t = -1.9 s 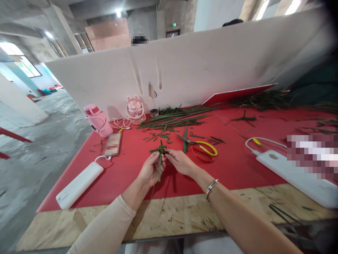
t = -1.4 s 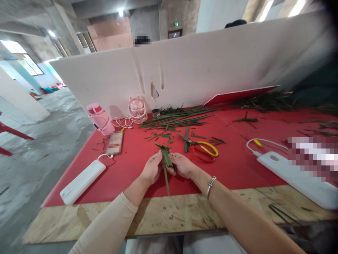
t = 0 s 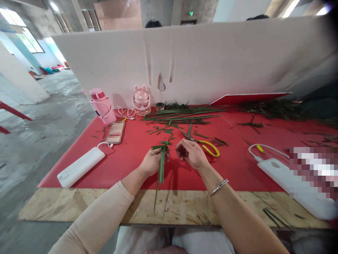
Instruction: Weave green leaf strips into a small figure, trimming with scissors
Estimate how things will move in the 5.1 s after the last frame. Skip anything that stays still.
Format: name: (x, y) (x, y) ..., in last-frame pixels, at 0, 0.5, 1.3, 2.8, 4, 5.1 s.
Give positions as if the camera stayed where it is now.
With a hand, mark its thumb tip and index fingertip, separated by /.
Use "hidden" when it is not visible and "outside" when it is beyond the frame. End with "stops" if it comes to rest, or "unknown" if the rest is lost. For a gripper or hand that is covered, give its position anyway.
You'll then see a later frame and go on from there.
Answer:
woven green leaf figure: (163, 150) (165, 149) (167, 150) (164, 158) (169, 155) (165, 153)
left hand: (169, 152)/(168, 153) (168, 150)/(168, 152) (164, 150)/(168, 149) (166, 147)/(165, 154) (168, 151)/(169, 153) (163, 146)/(164, 149)
right hand: (179, 141)/(176, 150) (172, 146)/(173, 147) (172, 148)/(172, 147) (167, 157)/(163, 156) (171, 150)/(170, 152) (170, 149)/(170, 150)

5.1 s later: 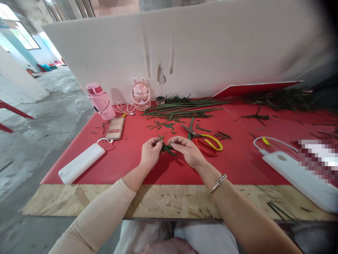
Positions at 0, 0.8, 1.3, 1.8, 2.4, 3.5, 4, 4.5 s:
woven green leaf figure: (166, 148) (165, 144) (167, 140) (169, 143) (168, 142) (170, 143) (166, 141) (167, 141)
left hand: (163, 141)/(164, 144) (157, 138)/(159, 135) (163, 140)/(161, 138) (170, 145)/(165, 145) (166, 140)/(164, 147) (168, 141)/(168, 144) (163, 140)/(163, 141) (167, 144)/(168, 144)
right hand: (171, 144)/(171, 145) (184, 135)/(186, 127) (172, 142)/(172, 137) (174, 141)/(180, 128) (172, 140)/(170, 136) (173, 138)/(175, 139) (169, 147)/(170, 137) (169, 144)/(169, 140)

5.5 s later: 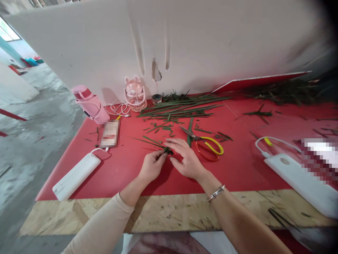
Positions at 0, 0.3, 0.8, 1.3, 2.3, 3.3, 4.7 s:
woven green leaf figure: (167, 150) (163, 148) (163, 148) (159, 145) (164, 150) stops
left hand: (168, 154)/(169, 159) (161, 148)/(160, 156) (164, 151)/(164, 154) (161, 150)/(162, 149) (165, 158)/(167, 158) (164, 153)/(167, 151) (155, 146)/(155, 148)
right hand: (174, 156)/(165, 145) (182, 146)/(184, 133) (172, 150)/(169, 148) (166, 158)/(166, 155) (169, 156)/(162, 153) (168, 152)/(167, 152) (169, 153)/(169, 153)

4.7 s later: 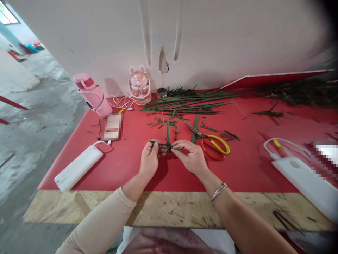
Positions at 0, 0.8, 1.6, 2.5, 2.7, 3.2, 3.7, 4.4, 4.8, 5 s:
woven green leaf figure: (168, 145) (166, 144) (165, 145) (174, 146) (173, 146) (172, 147) (170, 146) (173, 148) (162, 144) (159, 141)
left hand: (160, 142)/(159, 144) (168, 148)/(164, 142) (166, 148)/(162, 143) (163, 153)/(160, 140) (171, 153)/(170, 146) (173, 151)/(173, 150) (171, 149)/(173, 147) (174, 151)/(172, 146) (163, 144)/(162, 145) (161, 141)/(163, 145)
right hand: (174, 150)/(173, 150) (173, 150)/(175, 149) (180, 147)/(184, 136) (177, 148)/(178, 142) (176, 147)/(177, 139) (174, 148)/(174, 145) (174, 148)/(173, 146) (173, 150)/(172, 149) (198, 137)/(196, 133) (207, 139)/(206, 130)

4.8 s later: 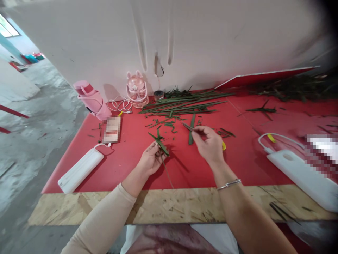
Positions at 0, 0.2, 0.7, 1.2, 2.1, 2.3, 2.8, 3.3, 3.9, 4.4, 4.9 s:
woven green leaf figure: (160, 144) (157, 141) (167, 146) stops
left hand: (161, 143)/(160, 145) (159, 141)/(161, 144) (165, 147)/(167, 145) (166, 147)/(164, 147) (169, 149)/(164, 145) (170, 151)/(166, 146) (169, 151)/(165, 146) (167, 148)/(164, 145) (165, 148)/(162, 145) (168, 151)/(164, 144) (167, 150)/(166, 147)
right hand: (194, 136)/(192, 131) (203, 137)/(201, 128) (168, 152)/(171, 148) (169, 151)/(171, 145) (171, 151)/(170, 145) (173, 148)/(171, 146) (169, 152)/(171, 145) (177, 142)/(173, 144) (172, 151)/(174, 152) (172, 152)/(169, 146) (174, 147)/(173, 148)

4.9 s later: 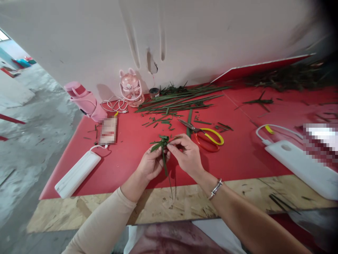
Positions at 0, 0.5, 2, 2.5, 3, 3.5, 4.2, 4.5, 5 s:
woven green leaf figure: (163, 144) (164, 144) (166, 145) (164, 145) (159, 143) (164, 147) (164, 151) (165, 155) (170, 153)
left hand: (164, 148)/(162, 145) (164, 148)/(163, 145) (168, 149)/(169, 149) (166, 146)/(165, 150) (163, 144)/(162, 148) (163, 146)/(167, 145) (165, 148)/(160, 149) (163, 145)/(163, 152) (170, 150)/(167, 148)
right hand: (170, 145)/(170, 145) (172, 145)/(172, 147) (166, 149)/(170, 150) (175, 137)/(173, 142) (171, 140)/(169, 146) (165, 151)/(168, 153) (178, 138)/(175, 139) (171, 146)/(170, 141) (170, 150)/(172, 151)

